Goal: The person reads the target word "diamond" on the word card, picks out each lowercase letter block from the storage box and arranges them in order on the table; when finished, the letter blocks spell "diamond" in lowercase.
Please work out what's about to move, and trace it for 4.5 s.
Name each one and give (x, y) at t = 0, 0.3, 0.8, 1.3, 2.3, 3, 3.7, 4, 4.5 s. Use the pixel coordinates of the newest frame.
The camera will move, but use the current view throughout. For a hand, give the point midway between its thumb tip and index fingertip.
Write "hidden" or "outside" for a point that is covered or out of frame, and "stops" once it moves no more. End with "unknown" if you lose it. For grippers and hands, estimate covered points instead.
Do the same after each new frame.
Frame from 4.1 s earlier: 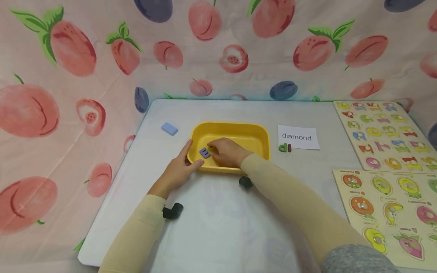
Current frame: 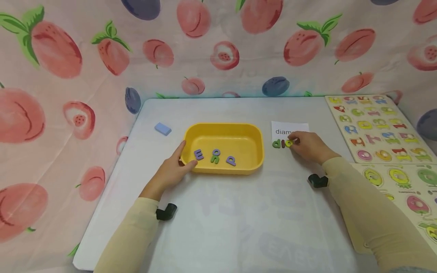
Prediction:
right hand: (290, 142) (290, 137) (274, 134) (243, 141) (203, 153) (202, 156) (203, 158) (202, 154) (203, 153)

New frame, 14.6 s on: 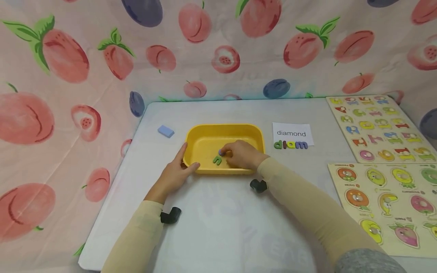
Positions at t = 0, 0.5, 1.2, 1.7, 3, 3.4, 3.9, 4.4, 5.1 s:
purple letter o block: (221, 152) (225, 154) (225, 156) (226, 156) (235, 140) (268, 136) (307, 137) (318, 140) (314, 144)
right hand: (224, 157) (225, 154) (224, 154) (225, 154) (234, 142) (267, 139) (306, 138) (316, 141) (312, 143)

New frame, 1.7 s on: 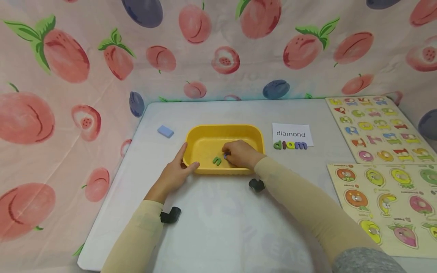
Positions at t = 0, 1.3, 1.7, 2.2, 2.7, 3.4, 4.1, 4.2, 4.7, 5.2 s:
purple letter o block: (226, 156) (234, 140) (268, 136) (307, 137) (317, 141) (314, 145) stops
right hand: (225, 154) (234, 143) (266, 139) (305, 138) (316, 141) (311, 144) stops

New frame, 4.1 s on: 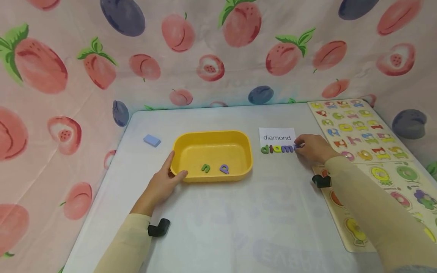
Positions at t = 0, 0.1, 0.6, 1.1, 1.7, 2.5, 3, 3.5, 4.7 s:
right hand: (296, 148) (296, 148) (300, 149) (298, 148) (298, 149) (296, 149) (288, 140) (264, 144) (210, 158)

